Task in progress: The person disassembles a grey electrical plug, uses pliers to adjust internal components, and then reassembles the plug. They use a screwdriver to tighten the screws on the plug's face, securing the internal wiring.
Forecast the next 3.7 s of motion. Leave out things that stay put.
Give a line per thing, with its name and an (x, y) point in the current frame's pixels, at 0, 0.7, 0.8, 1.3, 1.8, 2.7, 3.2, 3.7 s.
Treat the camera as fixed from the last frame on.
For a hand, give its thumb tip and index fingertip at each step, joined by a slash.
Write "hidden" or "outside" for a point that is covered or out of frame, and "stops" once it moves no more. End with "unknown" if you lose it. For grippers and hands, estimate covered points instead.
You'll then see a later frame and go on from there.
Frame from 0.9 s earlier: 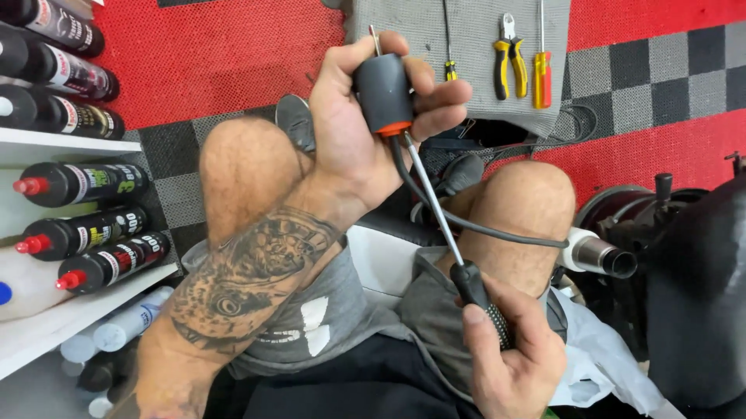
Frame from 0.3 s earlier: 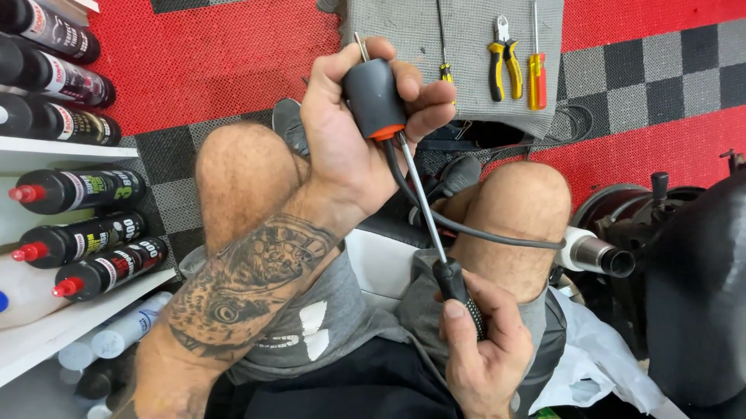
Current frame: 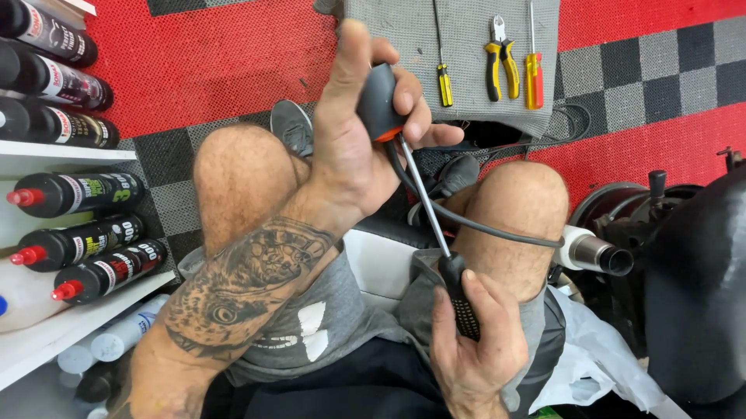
grey and orange electrical plug with cord: (380, 102) (356, 104) (360, 103) (364, 113) (375, 104) (354, 114) (319, 52) (319, 30)
large screwdriver with black and yellow handle: (449, 257) (430, 260) (439, 251) (421, 270) (425, 256) (420, 271) (533, 62) (482, 51)
left hand: (347, 36)/(394, 59) (358, 49)/(377, 78) (359, 48)/(380, 83) (388, 65)/(386, 95) (381, 24)/(392, 71) (373, 54)/(376, 83) outside/(333, 2) (290, 7)/outside
right hand: (441, 289)/(467, 279) (452, 293)/(452, 266) (445, 290)/(472, 264) (447, 296)/(439, 279) (437, 276)/(453, 253) (463, 276)/(435, 252) (527, 98)/(534, 51) (532, 205)/(525, 177)

